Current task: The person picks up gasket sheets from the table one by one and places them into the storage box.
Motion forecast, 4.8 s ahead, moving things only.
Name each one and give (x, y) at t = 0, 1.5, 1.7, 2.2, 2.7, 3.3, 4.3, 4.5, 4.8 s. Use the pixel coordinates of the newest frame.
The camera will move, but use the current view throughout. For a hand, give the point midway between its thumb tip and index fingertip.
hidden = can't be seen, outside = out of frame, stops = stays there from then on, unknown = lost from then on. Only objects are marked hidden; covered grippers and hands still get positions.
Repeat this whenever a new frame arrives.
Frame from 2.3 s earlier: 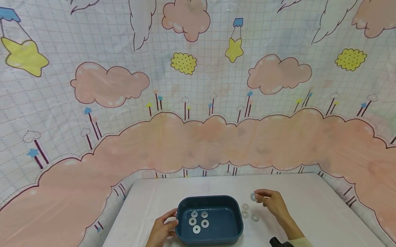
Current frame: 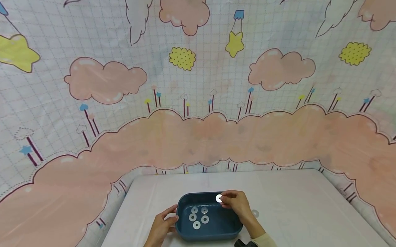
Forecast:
round metal washer: (219, 198) (209, 209) stops
right hand: (216, 196) (213, 199) (216, 198) (224, 194) (235, 193) (247, 196) (251, 207) (251, 209) (251, 211)

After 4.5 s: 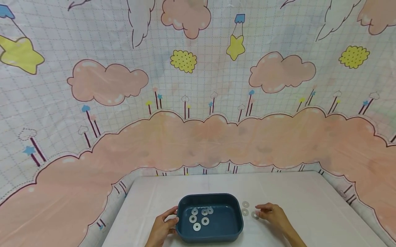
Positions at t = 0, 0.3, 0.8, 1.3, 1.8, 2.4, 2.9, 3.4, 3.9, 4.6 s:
round metal washer: (255, 214) (255, 214) (255, 216) (256, 217) (258, 216) (257, 210) (252, 204) (244, 199) (234, 200) (222, 204)
right hand: (252, 211) (252, 213) (251, 216) (253, 216) (255, 214) (253, 208) (249, 201) (241, 196) (232, 196) (220, 202)

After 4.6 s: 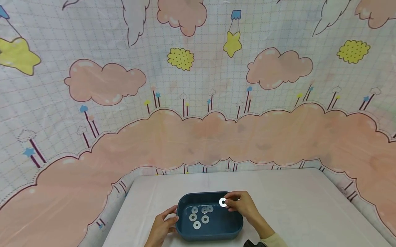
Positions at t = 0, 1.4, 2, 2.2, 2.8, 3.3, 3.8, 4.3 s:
round metal washer: (223, 202) (222, 213) stops
right hand: (220, 199) (216, 202) (228, 194) (232, 193) (241, 192) (246, 191) (246, 193) (243, 195)

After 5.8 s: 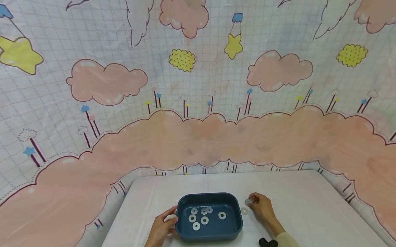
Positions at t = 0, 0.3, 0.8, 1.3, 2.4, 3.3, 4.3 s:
round metal washer: (247, 202) (248, 202) (249, 198) (247, 193) (230, 198) (213, 212) (210, 225)
right hand: (245, 202) (245, 200) (245, 196) (244, 191) (227, 195) (210, 208) (207, 221)

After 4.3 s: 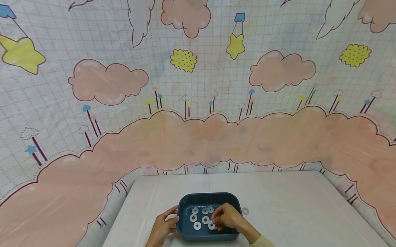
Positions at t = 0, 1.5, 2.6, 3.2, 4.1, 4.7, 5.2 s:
right hand: (208, 221) (232, 192) (245, 191) (245, 197) (243, 207) (241, 209) (241, 211)

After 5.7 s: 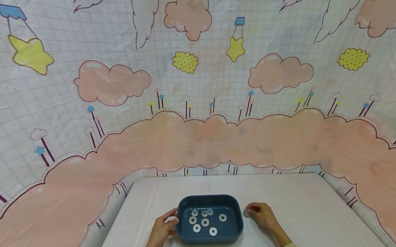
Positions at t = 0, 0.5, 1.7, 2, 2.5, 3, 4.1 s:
round metal washer: (247, 213) (248, 209) (242, 198) (236, 197) (228, 198) (221, 204) hidden
right hand: (243, 210) (245, 206) (238, 194) (233, 193) (226, 194) (218, 200) unknown

